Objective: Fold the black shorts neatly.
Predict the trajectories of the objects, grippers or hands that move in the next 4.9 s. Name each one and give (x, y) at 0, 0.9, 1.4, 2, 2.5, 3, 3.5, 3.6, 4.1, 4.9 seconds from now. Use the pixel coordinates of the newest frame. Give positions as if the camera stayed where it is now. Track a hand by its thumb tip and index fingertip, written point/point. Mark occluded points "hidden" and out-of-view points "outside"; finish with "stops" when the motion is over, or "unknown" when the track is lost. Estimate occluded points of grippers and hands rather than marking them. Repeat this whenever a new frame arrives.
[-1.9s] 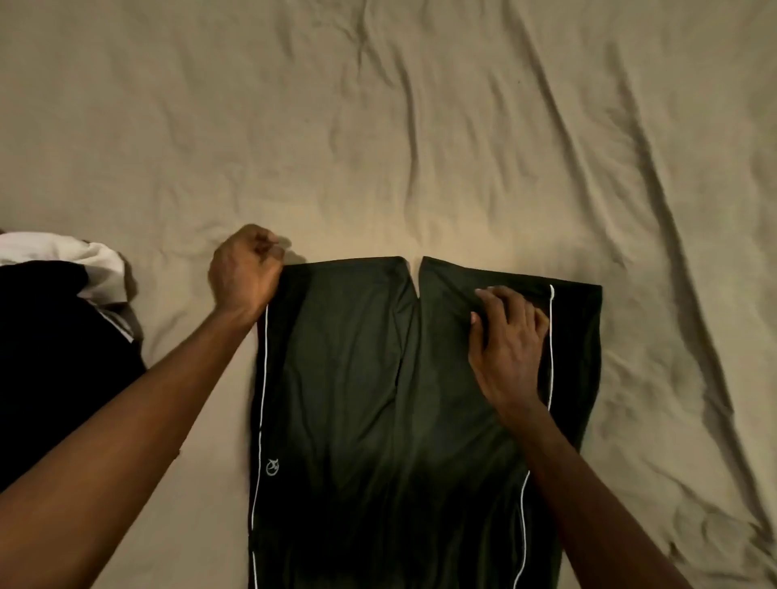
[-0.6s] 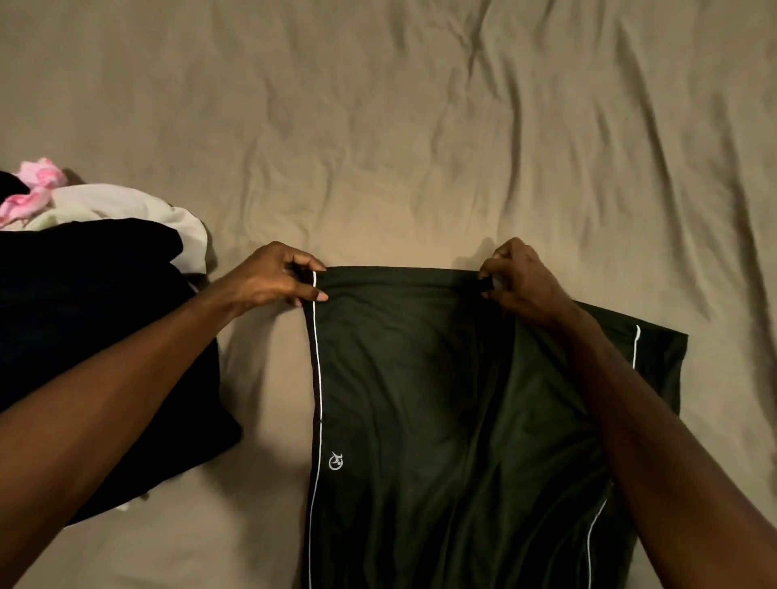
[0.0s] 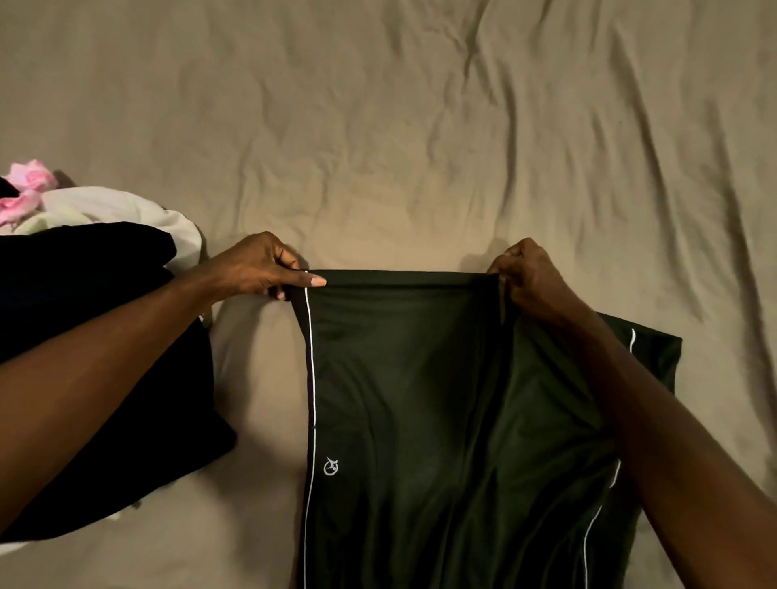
black shorts with white piping: (467, 449) (471, 444) (481, 450) (479, 480) (471, 483) (473, 500) (467, 478) (465, 480) (467, 490) (473, 490)
left hand: (324, 281)/(299, 291) (318, 302)/(313, 287) (326, 368)/(290, 362) (305, 439)/(290, 452) (343, 549)/(295, 523) (372, 569)/(330, 523) (572, 564)/(565, 543) outside outside outside
right hand: (506, 283)/(492, 283) (480, 291)/(482, 292) (417, 389)/(416, 349) (398, 469)/(433, 421) (376, 554)/(420, 501) (492, 540)/(542, 505) (626, 583)/(642, 567) (635, 585)/(642, 579) (604, 572)/(609, 578) (648, 588)/(658, 588)

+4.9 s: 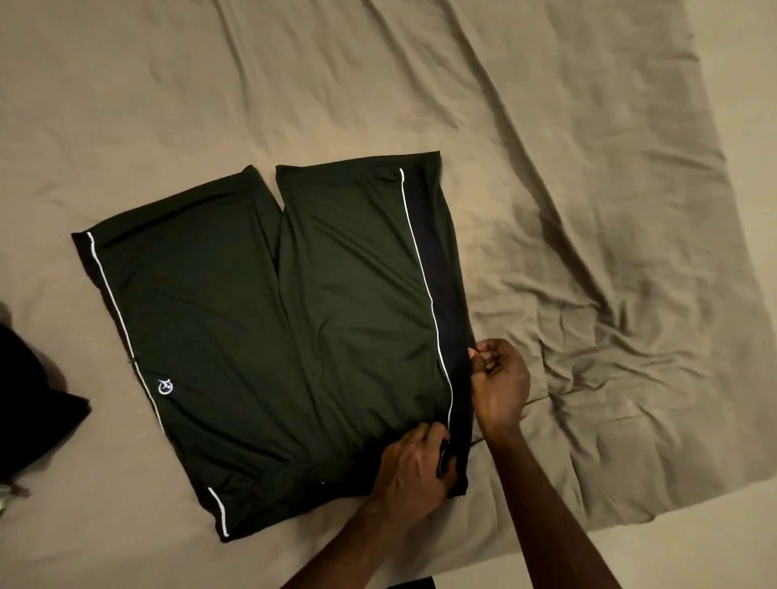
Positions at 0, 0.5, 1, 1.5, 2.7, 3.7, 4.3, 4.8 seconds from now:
black shorts with white piping: (297, 345) (295, 336) (296, 342) (297, 344) (367, 333) (402, 327) (390, 327) (387, 333)
left hand: (456, 461)/(446, 448) (375, 434)/(334, 386) (286, 442)/(237, 415) (141, 355)/(120, 354) (328, 141)/(323, 153) (391, 265)/(371, 245) (378, 446)/(352, 441) (365, 406)/(326, 376)
right hand: (476, 355)/(481, 350) (411, 380)/(443, 339) (372, 413)/(390, 368) outside/(221, 535) (424, 476)/(434, 480) (479, 437)/(481, 442) (474, 383)/(479, 398) (452, 350)/(458, 321)

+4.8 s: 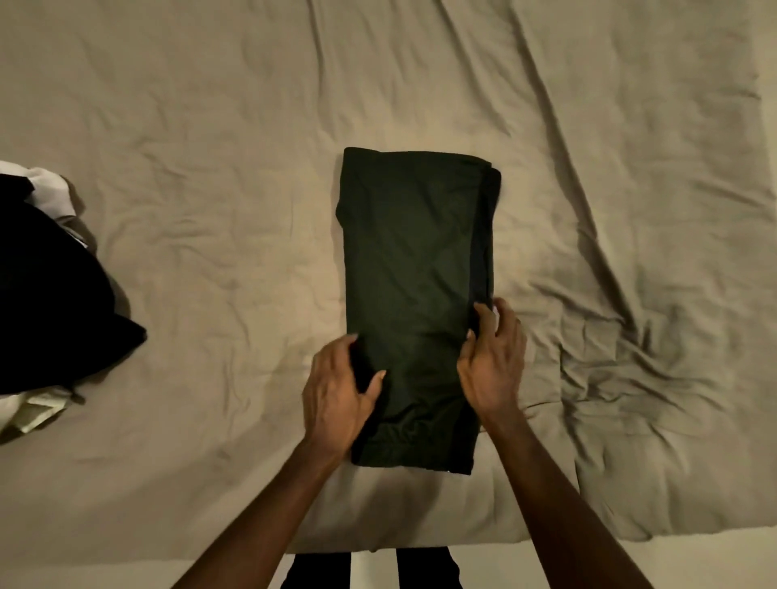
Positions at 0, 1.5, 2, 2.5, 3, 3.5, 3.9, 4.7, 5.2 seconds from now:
black shorts with white piping: (415, 310) (414, 302) (420, 217) (418, 221) (415, 264) (413, 297) stops
left hand: (385, 371)/(354, 338) (357, 395)/(384, 371) (353, 200)/(367, 208) (365, 241)/(371, 237) (360, 290)/(371, 279) (383, 282)/(372, 285) (392, 257)/(376, 248) (356, 367)/(334, 356) (319, 350)/(318, 345)
right hand: (472, 336)/(482, 309) (473, 364)/(439, 336) (476, 215)/(465, 218) (477, 233)/(470, 247) (475, 284)/(466, 282) (465, 287)/(465, 287) (456, 254)/(468, 241) (486, 388)/(491, 365) (499, 375)/(501, 366)

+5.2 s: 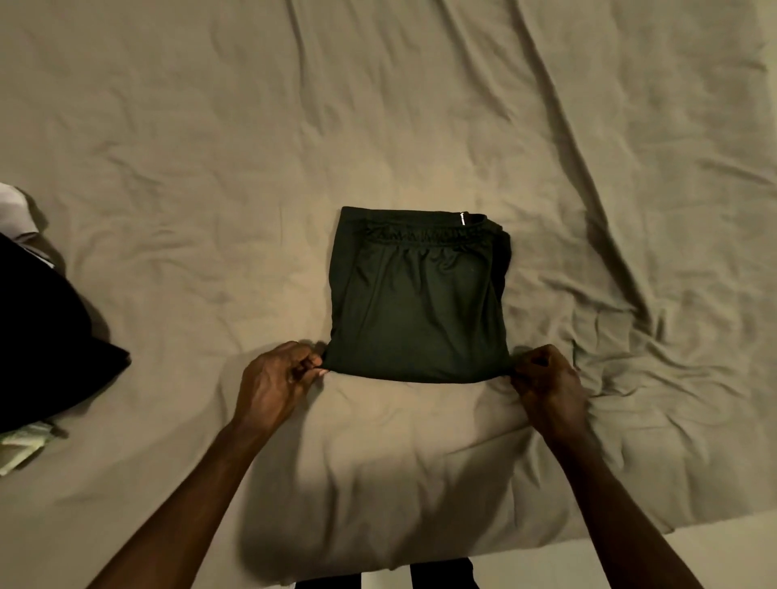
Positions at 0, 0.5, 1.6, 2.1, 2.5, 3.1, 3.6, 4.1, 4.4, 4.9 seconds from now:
black shorts with white piping: (419, 298) (416, 298) (426, 323) (392, 336) (392, 336) (394, 338) (386, 345) (309, 420) (99, 536) (39, 588)
left hand: (322, 368)/(320, 362) (332, 374)/(324, 362) (323, 316)/(328, 312) (281, 279)/(277, 262) (369, 326)/(338, 277) (328, 322)/(299, 320) (331, 329)/(328, 324) (238, 411)/(237, 389) (29, 573)/(21, 549) outside
right hand: (513, 378)/(515, 369) (498, 382)/(505, 372) (527, 332)/(510, 313) (494, 271)/(502, 268) (406, 323)/(428, 276) (462, 310)/(487, 301) (435, 323)/(445, 304) (359, 356)/(352, 324) (179, 419)/(165, 387) (79, 496)/(81, 463)

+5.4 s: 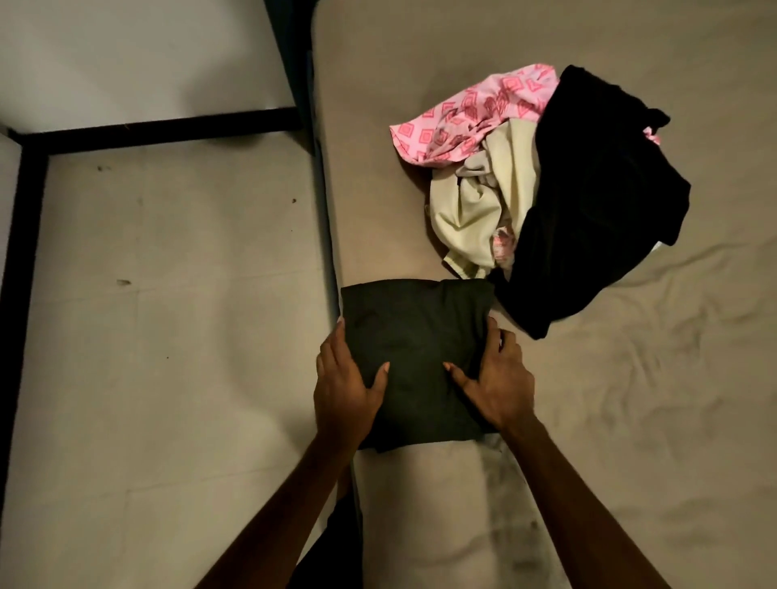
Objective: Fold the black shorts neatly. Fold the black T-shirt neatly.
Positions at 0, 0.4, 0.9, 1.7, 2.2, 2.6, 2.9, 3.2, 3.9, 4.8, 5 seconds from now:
black shorts with white piping: (419, 362) (447, 381) stops
black printed T-shirt: (595, 197) (595, 197) (595, 197) (662, 237) outside outside outside outside hidden hidden outside
left hand: (388, 360)/(341, 324) (409, 367)/(368, 319) (455, 346)/(424, 302) (623, 300)/(631, 242) outside outside unknown
right hand: (445, 360)/(489, 320) (427, 362)/(459, 321) (507, 304)/(549, 287) outside unknown

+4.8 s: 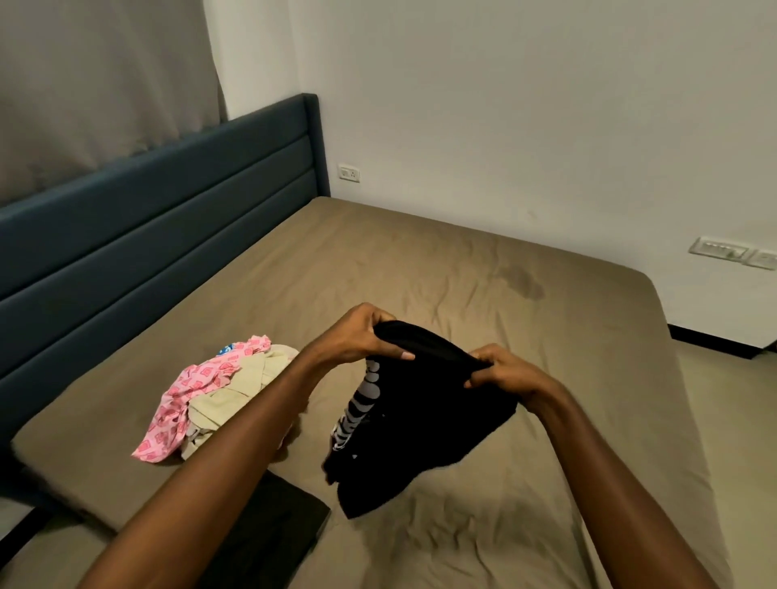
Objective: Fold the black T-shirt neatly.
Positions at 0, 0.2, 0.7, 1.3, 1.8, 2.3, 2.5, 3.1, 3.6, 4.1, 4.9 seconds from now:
black printed T-shirt: (410, 410) (393, 402) (430, 427) (445, 427) (423, 394) (419, 386) (418, 392) (439, 344) (439, 309) (432, 338) (443, 260)
left hand: (409, 355)/(403, 346) (393, 364)/(382, 355) (406, 350)/(408, 359) (426, 354)/(434, 351) (375, 272)/(383, 277) (358, 288)/(342, 298) (348, 327)/(344, 320) (359, 273)/(357, 274) (351, 290)/(340, 289) (345, 274)/(344, 276) (333, 245)/(341, 237)
right hand: (469, 387)/(466, 385) (466, 352)/(460, 345) (445, 375)/(444, 352) (446, 366)/(449, 361) (484, 431)/(493, 432) (514, 397)/(526, 411) (549, 391)/(539, 390) (572, 315)/(556, 305) (573, 299)/(566, 295) (582, 291)/(574, 287) (596, 264)/(580, 250)

